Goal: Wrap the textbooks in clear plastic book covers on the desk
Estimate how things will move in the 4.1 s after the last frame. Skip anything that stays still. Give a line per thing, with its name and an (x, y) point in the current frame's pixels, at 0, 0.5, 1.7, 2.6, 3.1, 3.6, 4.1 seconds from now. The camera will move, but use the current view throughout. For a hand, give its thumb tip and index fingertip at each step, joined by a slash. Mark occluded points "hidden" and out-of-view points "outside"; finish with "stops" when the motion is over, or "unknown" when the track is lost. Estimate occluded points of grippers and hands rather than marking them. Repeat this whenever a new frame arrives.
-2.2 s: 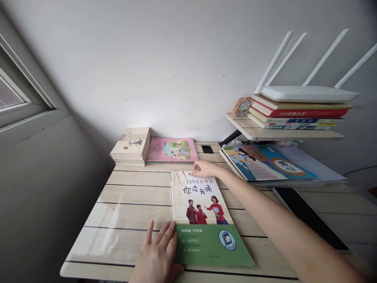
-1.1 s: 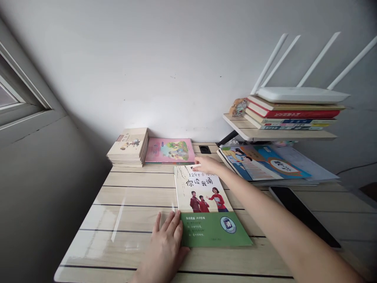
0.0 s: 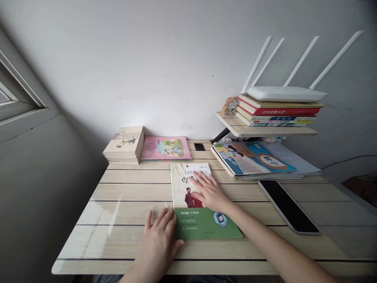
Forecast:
green and white textbook: (200, 197) (201, 197) (201, 197) (200, 196) (201, 197) (190, 214) (176, 212)
clear plastic book cover: (154, 201) (156, 203) (157, 201) (158, 201) (162, 198) (180, 186) (176, 184)
left hand: (175, 235)/(176, 220) (124, 211)/(110, 201) (132, 212)/(123, 206) (135, 217)/(122, 206) (129, 196)/(120, 185) (142, 149)/(145, 142) (158, 142)/(162, 138)
right hand: (191, 193)/(188, 179) (218, 183)/(220, 180) (205, 197)/(214, 197) (196, 174)/(194, 164) (195, 175)/(195, 167) (206, 200)/(209, 195) (201, 210)/(207, 204)

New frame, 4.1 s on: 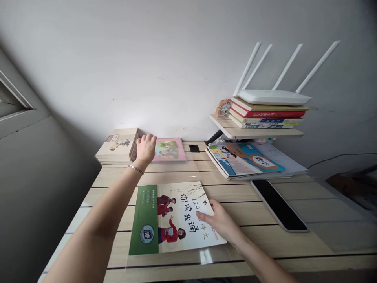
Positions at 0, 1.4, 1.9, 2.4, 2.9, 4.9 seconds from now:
green and white textbook: (172, 215) (172, 205) (175, 205) (175, 199) stops
left hand: (153, 144)/(157, 141) (157, 238)/(166, 226) (150, 211)/(152, 208) (141, 172)/(135, 170) (145, 167)/(139, 166) (149, 165)/(143, 160)
right hand: (196, 212)/(203, 206) (207, 234)/(198, 222) (207, 206)/(205, 207) (193, 167)/(196, 172) (196, 167)/(203, 177) (192, 172)/(198, 178)

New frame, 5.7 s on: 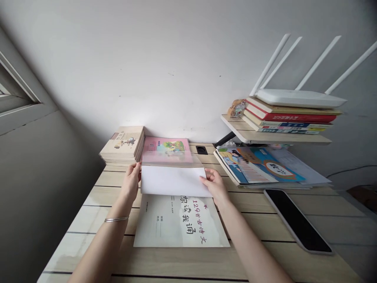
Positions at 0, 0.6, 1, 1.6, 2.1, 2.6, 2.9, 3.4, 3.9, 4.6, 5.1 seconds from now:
left hand: (142, 164)/(141, 166) (146, 180)/(140, 182) (146, 179)/(138, 174) (148, 175)/(139, 172) (148, 178)/(139, 172) (148, 182)/(140, 173) (147, 181)/(140, 173) (147, 178)/(140, 172) (147, 176)/(140, 172) (146, 173)/(143, 173) (149, 176)/(142, 174)

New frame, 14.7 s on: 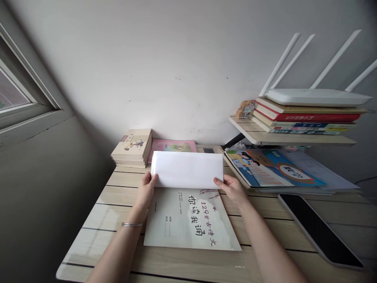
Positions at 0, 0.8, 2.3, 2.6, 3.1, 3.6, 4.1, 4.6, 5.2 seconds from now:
green and white textbook: (188, 197) (188, 196) (187, 195) (188, 195) (188, 195) (187, 194) (188, 195) (188, 213) (188, 213)
clear plastic book cover: (188, 195) (188, 195) (187, 196) (188, 196) (188, 196) (187, 196) (188, 198) (188, 219) (188, 222)
left hand: (158, 174)/(159, 174) (158, 174)/(158, 176) (159, 177)/(158, 172) (160, 175)/(158, 173) (163, 179)/(159, 172) (162, 177)/(159, 172) (163, 183)/(159, 172) (156, 196)/(157, 191) (180, 208)/(186, 197)
right hand: (214, 179)/(214, 183) (215, 179)/(214, 179) (213, 178)/(210, 180) (212, 182)/(209, 179) (212, 180)/(210, 179) (213, 180)/(211, 180) (211, 186)/(211, 181) (214, 197)/(210, 193) (226, 210)/(218, 205)

